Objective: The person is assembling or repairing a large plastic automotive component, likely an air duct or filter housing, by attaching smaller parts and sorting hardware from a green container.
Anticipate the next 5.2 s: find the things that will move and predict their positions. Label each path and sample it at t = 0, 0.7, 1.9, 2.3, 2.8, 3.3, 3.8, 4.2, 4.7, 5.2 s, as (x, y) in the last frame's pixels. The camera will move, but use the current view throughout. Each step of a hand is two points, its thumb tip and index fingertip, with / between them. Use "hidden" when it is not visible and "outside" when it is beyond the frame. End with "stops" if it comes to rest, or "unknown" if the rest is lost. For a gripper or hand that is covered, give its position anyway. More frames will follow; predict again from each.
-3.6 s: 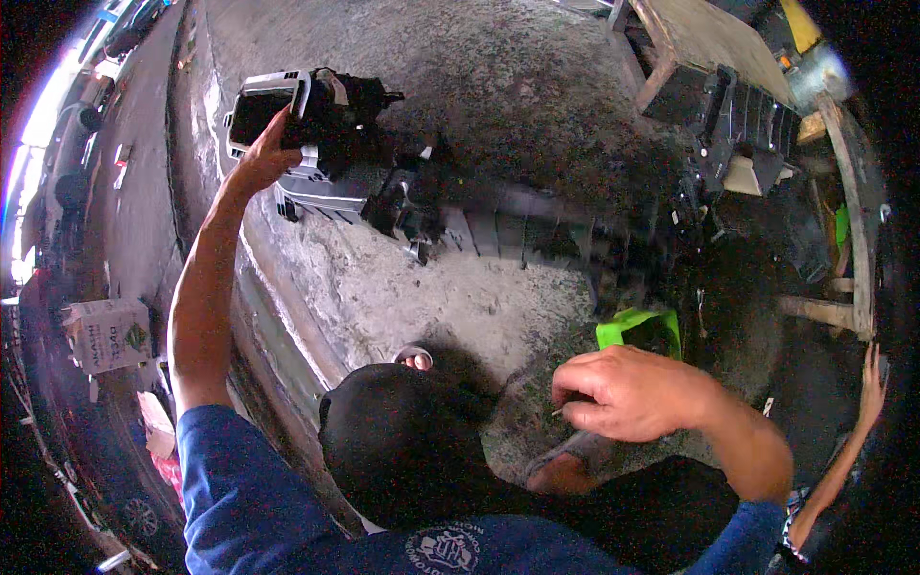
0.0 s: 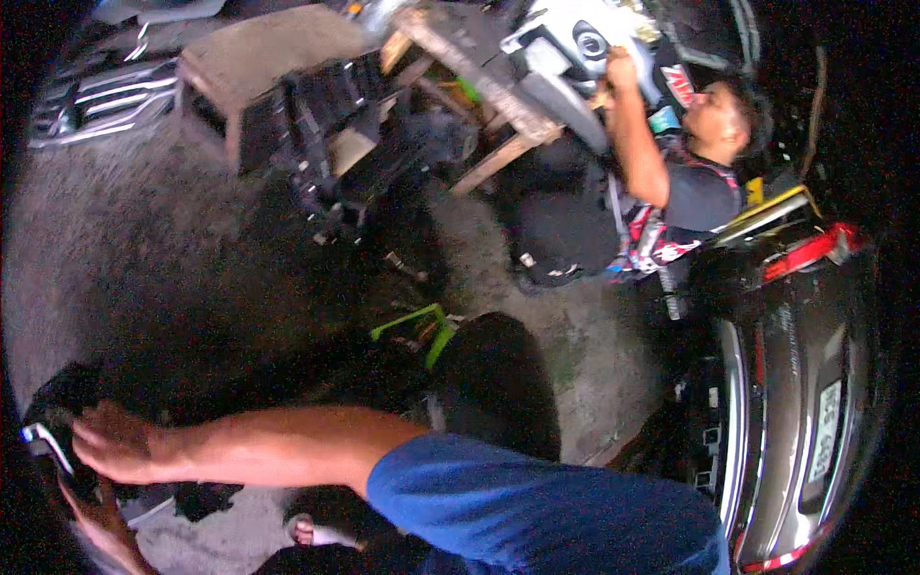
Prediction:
black part with grey metal bracket: hidden hidden (397, 363) (397, 363) (404, 352) (477, 288) (466, 297) (444, 309) (422, 324) (451, 307)
right hand: (87, 454)/(91, 444) (87, 460)/(88, 449) (427, 347)/(418, 345) (425, 353)/(418, 348) (411, 349)/(397, 346) (494, 302)/(483, 296) (484, 311)/(471, 310) (465, 324)/(453, 322) (448, 340)/(437, 347) (467, 324)/(457, 320)

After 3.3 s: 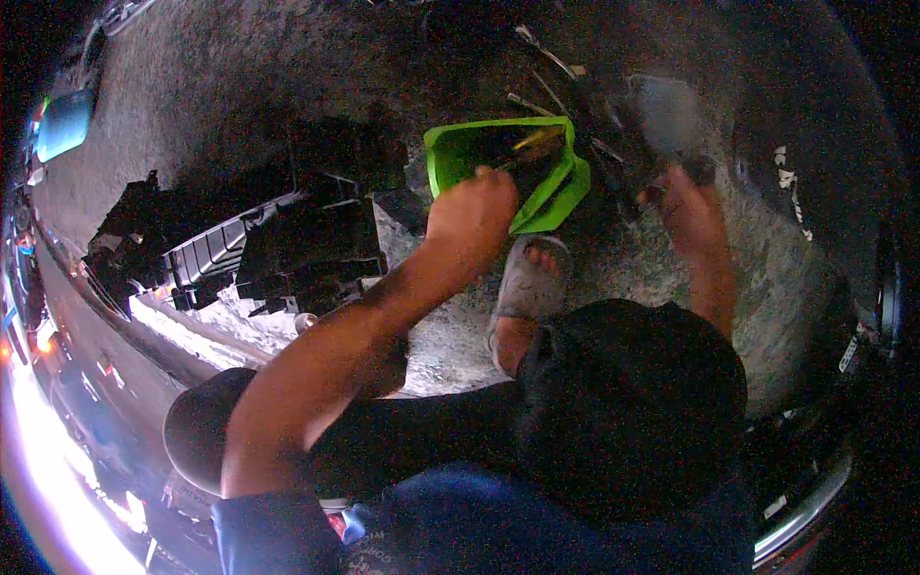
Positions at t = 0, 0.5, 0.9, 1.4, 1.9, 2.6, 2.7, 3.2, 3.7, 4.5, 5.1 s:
green plastic bin: (506, 174) (506, 174) (506, 174) (506, 174) (506, 174) (506, 174) (506, 174) (506, 174) (506, 174) (519, 141) (531, 146)
black part with grey metal bracket: (651, 132) (620, 135) (585, 138) (560, 144) (593, 140) (579, 139) (557, 141) (589, 146) (531, 242) (514, 256) hidden
left hand: (492, 208)/(495, 196) (456, 172)/(451, 168) (465, 181)/(461, 185) (459, 181)/(457, 181) (472, 178)/(468, 177) (458, 168)/(453, 151) (452, 167)/(447, 158) (469, 169)/(464, 175) (480, 182)/(488, 159) (481, 250)/(486, 226) (535, 238)/(542, 227)
right hand: (666, 169)/(657, 150) (639, 173)/(622, 160) (606, 176)/(594, 163) (588, 183)/(571, 183) (606, 178)/(600, 163) (594, 176)/(603, 150) (571, 183)/(578, 155) (593, 183)/(599, 160) (547, 263)/(542, 227) (503, 131)/(502, 122) (524, 114)/(530, 115)

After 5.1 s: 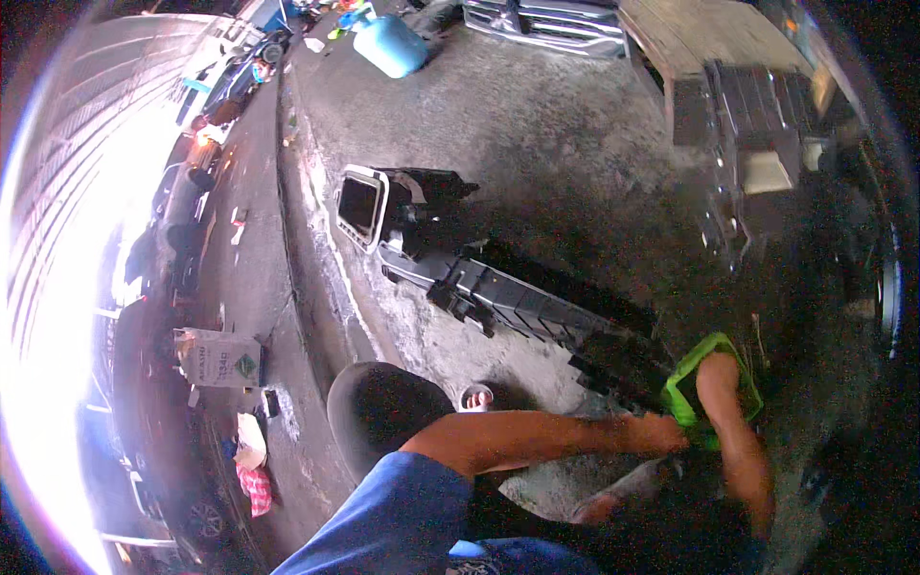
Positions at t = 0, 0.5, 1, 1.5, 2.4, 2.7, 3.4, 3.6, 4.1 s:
green plastic bin: (710, 388) (701, 374) (688, 362) stops
small metal screw: hidden hidden hidden (544, 165) (426, 221) stops
left hand: (661, 450)/(669, 445) (692, 438)/(703, 425) (714, 439)/(726, 419) (660, 417)/(662, 392) (412, 386)/(426, 352) (483, 464)/(497, 430) (478, 473)/(498, 453) (489, 467)/(502, 446) (479, 470)/(495, 450)
right hand: (706, 360)/(708, 363) (741, 374)/(747, 370) (782, 319)/(782, 313) (546, 163)/(551, 167) (424, 222)/(428, 225) (425, 223)/(429, 224) (433, 230)/(437, 234) (435, 226)/(438, 230) (428, 226)/(431, 228)

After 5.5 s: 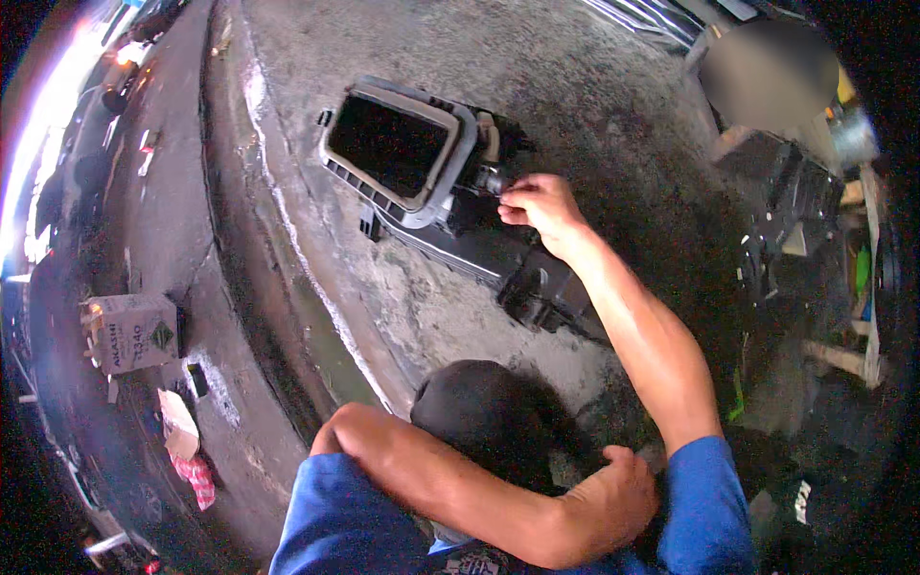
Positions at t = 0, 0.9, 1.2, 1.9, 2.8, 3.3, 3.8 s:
left hand: (624, 507)/(627, 490) (621, 520)/(633, 496) (630, 525)/(633, 500) (567, 509)/(582, 489) (572, 505)/(594, 485) (577, 506)/(604, 486) (561, 504)/(593, 481)
right hand: (505, 193)/(505, 195) (504, 193)/(503, 194) (502, 192)/(500, 193) (470, 194)/(476, 190) (484, 187)/(496, 188) (472, 196)/(473, 193) (455, 193)/(469, 191)

